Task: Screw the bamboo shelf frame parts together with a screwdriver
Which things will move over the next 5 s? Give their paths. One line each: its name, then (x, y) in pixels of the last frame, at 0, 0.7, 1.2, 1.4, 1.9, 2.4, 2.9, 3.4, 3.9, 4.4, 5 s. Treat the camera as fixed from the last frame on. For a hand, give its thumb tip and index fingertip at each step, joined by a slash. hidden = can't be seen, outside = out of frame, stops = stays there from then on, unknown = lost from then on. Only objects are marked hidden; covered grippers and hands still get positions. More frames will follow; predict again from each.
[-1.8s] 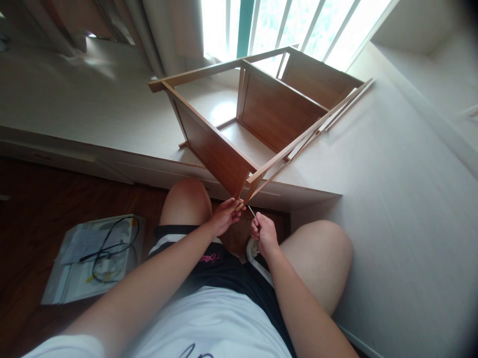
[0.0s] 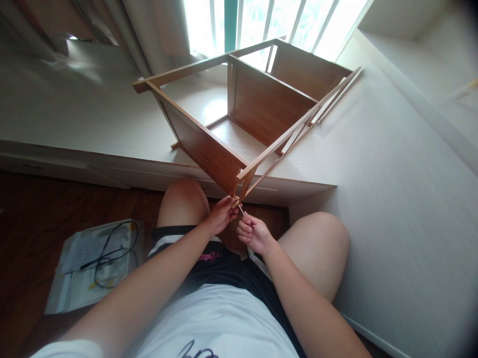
right hand: (245, 212)/(250, 224) (253, 210)/(253, 222) (254, 209)/(255, 222) (254, 210)/(255, 222) (250, 213)/(250, 224) (251, 209)/(257, 220) (254, 208)/(256, 222) (252, 210)/(253, 223) (251, 213)/(252, 221) (247, 212)/(253, 222) (252, 210)/(254, 223)

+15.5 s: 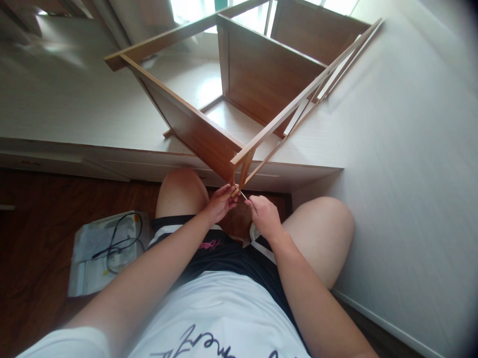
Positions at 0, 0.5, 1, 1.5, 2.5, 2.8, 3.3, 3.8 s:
right hand: (247, 202)/(251, 210) (252, 195)/(254, 205) stops

